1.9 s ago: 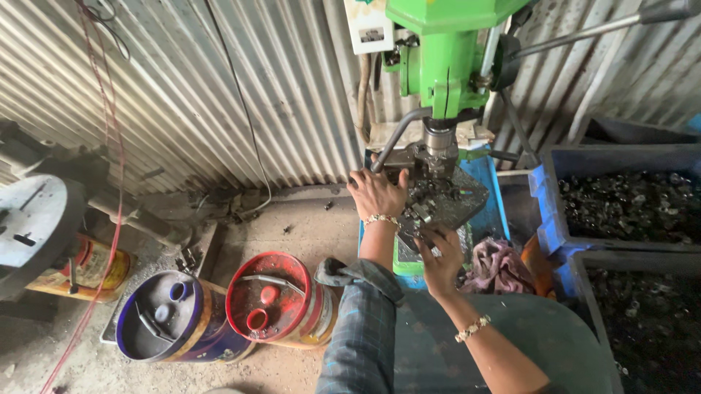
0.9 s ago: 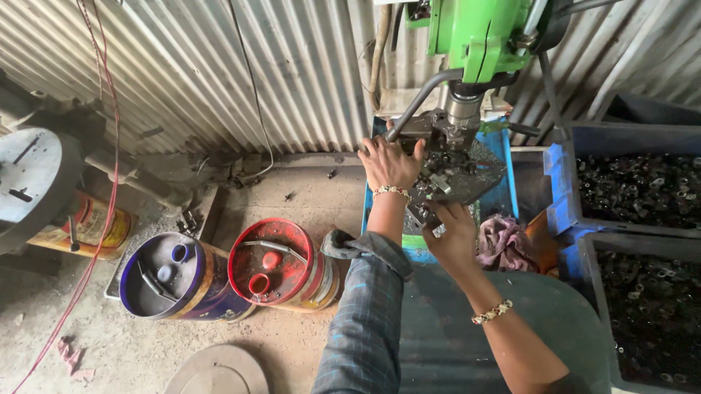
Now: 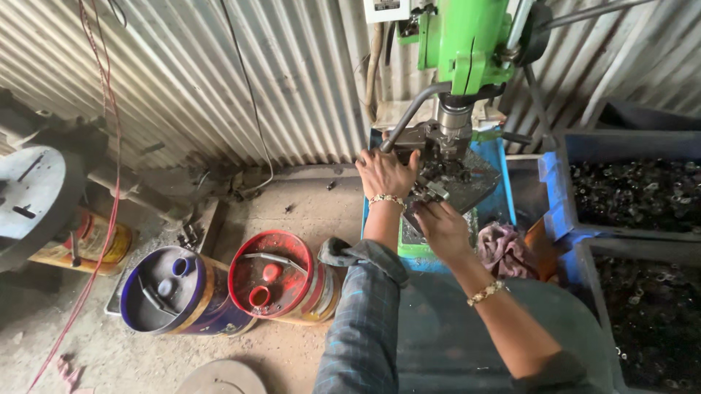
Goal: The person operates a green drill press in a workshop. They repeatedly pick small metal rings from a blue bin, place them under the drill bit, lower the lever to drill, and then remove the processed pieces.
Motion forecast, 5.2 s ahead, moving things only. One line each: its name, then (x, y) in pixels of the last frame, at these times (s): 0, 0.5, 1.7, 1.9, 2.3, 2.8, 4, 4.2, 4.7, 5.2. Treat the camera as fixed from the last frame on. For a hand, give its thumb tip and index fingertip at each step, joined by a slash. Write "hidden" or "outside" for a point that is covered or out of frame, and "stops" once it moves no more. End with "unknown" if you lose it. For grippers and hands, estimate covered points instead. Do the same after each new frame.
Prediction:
drill press feed lever with black grip: (597, 11) (597, 11) (597, 11) (597, 11) (597, 11) outside (598, 62) (593, 63) (586, 66) (585, 70)
cross-shaped metal piece: (436, 190) (436, 190) (436, 190) (436, 190) (444, 182) (448, 175) stops
left hand: (416, 152)/(379, 134) (416, 152)/(380, 132) (415, 151)/(380, 130) (415, 152)/(379, 132) (408, 140)/(370, 119) (423, 139)/(405, 122) stops
right hand: (420, 218)/(417, 208) (416, 222)/(412, 213) (461, 170)/(465, 151) (448, 170)/(451, 155) (470, 166)/(483, 148) outside outside/(653, 124) outside/(653, 126) outside/(652, 133) outside/(649, 140)

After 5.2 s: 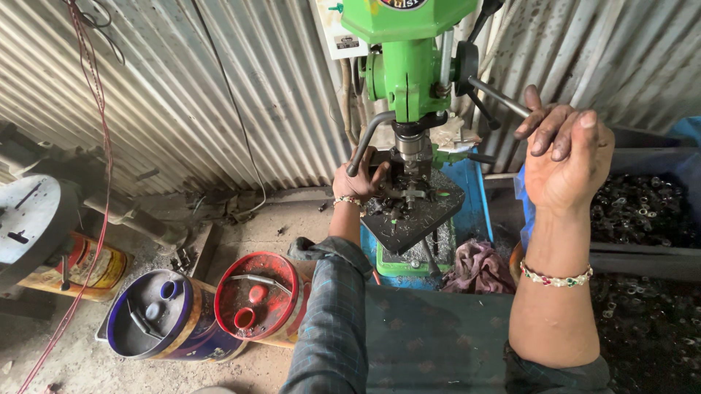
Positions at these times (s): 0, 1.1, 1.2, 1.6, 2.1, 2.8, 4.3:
drill press feed lever with black grip: (506, 100) (501, 115) (501, 116) (547, 39) stops
left hand: (389, 163)/(373, 148) (388, 162)/(373, 146) (387, 161)/(373, 145) (365, 154)/(341, 135) (369, 176)/(340, 174) (375, 172)/(340, 172) (378, 173)/(344, 173)
right hand: (595, 116)/(562, 160) (576, 140)/(555, 182) (574, 144)/(550, 183) (485, 195)/(488, 186) (413, 186)/(418, 176) (428, 201)/(436, 189) (407, 179)/(405, 179)

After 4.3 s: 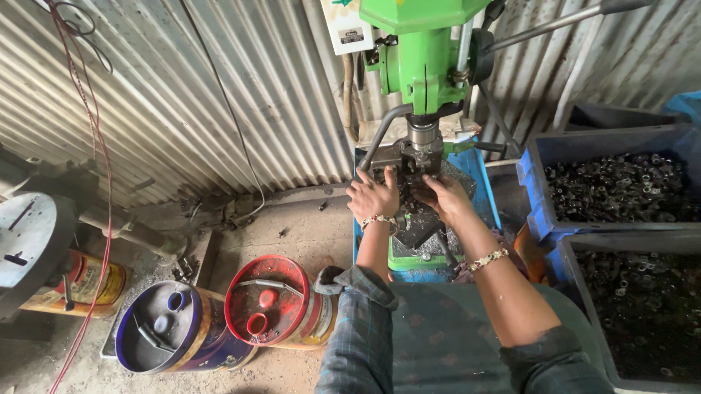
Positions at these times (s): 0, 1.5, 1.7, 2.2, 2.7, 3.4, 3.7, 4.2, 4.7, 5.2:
drill press feed lever with black grip: (564, 22) (556, 24) (534, 65) (509, 71) (511, 73) (520, 74) (520, 77) (522, 80) stops
left hand: (390, 166)/(354, 168) (393, 153)/(372, 148) (392, 155)/(372, 149) (384, 160)/(369, 150) (388, 158)/(372, 156) (392, 154)/(373, 144) stops
right hand: (421, 170)/(417, 170) outside (658, 32)/(598, 81) (607, 70)/(572, 109) (602, 79)/(575, 106) (612, 85)/(584, 116) (605, 93)/(582, 123) (602, 101)/(581, 130) (599, 109)/(579, 135) (593, 115)/(578, 141)

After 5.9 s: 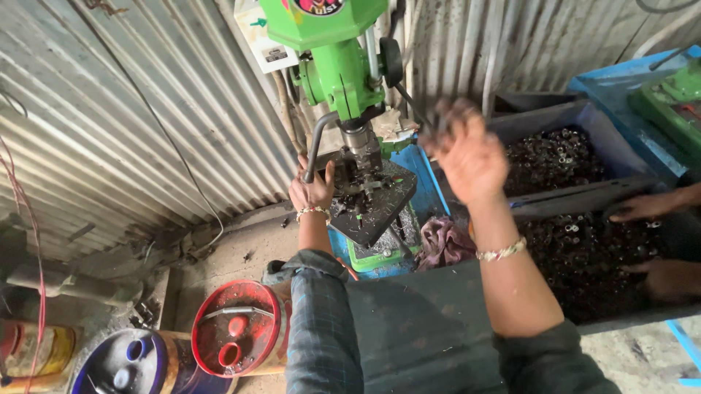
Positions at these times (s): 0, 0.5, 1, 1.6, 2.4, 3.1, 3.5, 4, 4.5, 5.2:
drill press feed lever with black grip: (416, 109) (425, 39) (425, 39) (425, 39) (425, 39) (425, 39) (425, 39) (425, 41) (428, 70) (425, 75)
left hand: (332, 158)/(303, 151) (330, 179)/(295, 183) (333, 179)/(301, 184) (334, 178)/(303, 183) (333, 178)/(303, 183) (336, 177)/(306, 181) (333, 168)/(311, 143) (333, 169)/(317, 158) stops
right hand: (481, 146)/(461, 122) (368, 170)/(371, 160) (420, 167)/(428, 155) (404, 172)/(413, 162) (366, 191)/(374, 177) (366, 163)/(369, 161) (431, 159)/(425, 158) outside/(487, 23) (502, 61)/(487, 102) (493, 79)/(479, 109)

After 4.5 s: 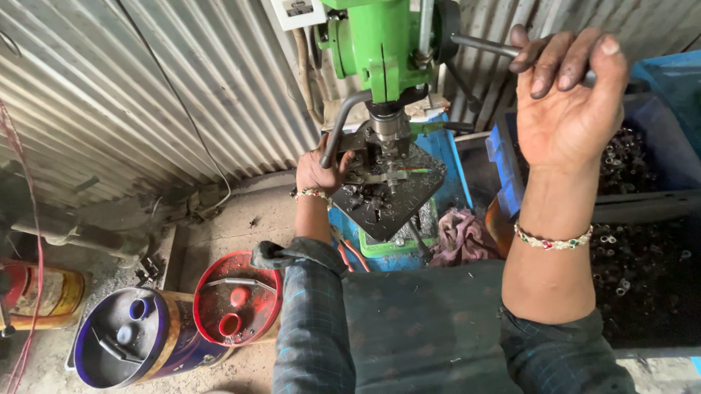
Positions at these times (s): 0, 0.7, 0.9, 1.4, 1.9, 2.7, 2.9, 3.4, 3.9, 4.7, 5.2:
drill press feed lever with black grip: (498, 48) (498, 54) (499, 54) (502, 57) (500, 60) (505, 6) stops
left hand: (352, 151)/(335, 133) (352, 152)/(337, 129) (352, 153)/(336, 130) (352, 152)/(338, 130) (353, 151)/(338, 128) (351, 144)/(326, 127) (349, 146)/(334, 146) (346, 184)/(321, 179) (352, 156)/(318, 163) (358, 158)/(324, 163) (360, 156)/(323, 161)
right hand: (607, 45)/(569, 99) (591, 70)/(557, 108) (590, 79)/(554, 114) (584, 89)/(553, 121) (578, 99)/(549, 124) (498, 148)/(491, 121) (416, 174)/(417, 153) (396, 168)/(404, 158) (397, 211)/(404, 200) (397, 152)/(401, 157) (404, 143)/(402, 145)

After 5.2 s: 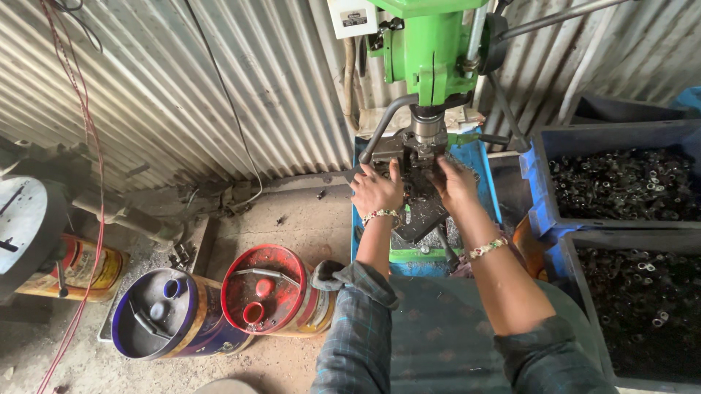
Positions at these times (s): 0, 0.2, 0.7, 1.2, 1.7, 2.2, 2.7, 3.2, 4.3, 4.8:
drill press feed lever with black grip: (564, 15) (564, 15) (571, 12) (576, 66) (605, 71) (612, 77) (612, 81) (582, 91) (599, 17) (599, 17)
left hand: (395, 160)/(359, 164) (383, 157)/(346, 158) (388, 142)/(376, 137) (388, 140)/(374, 129) (387, 139)/(374, 138) (387, 141)/(376, 137) (388, 140)/(375, 136) (388, 140)/(375, 138) (390, 155)/(352, 158) (391, 156)/(354, 157)
right hand: (439, 151)/(436, 153) (470, 170)/(469, 167) (620, 50)/(628, 40) (634, 71)/(635, 66) (650, 84)/(649, 88) (645, 97)/(639, 99) (643, 105)/(635, 106) (629, 116)/(625, 114) (430, 183)/(431, 176) (455, 204)/(455, 198)

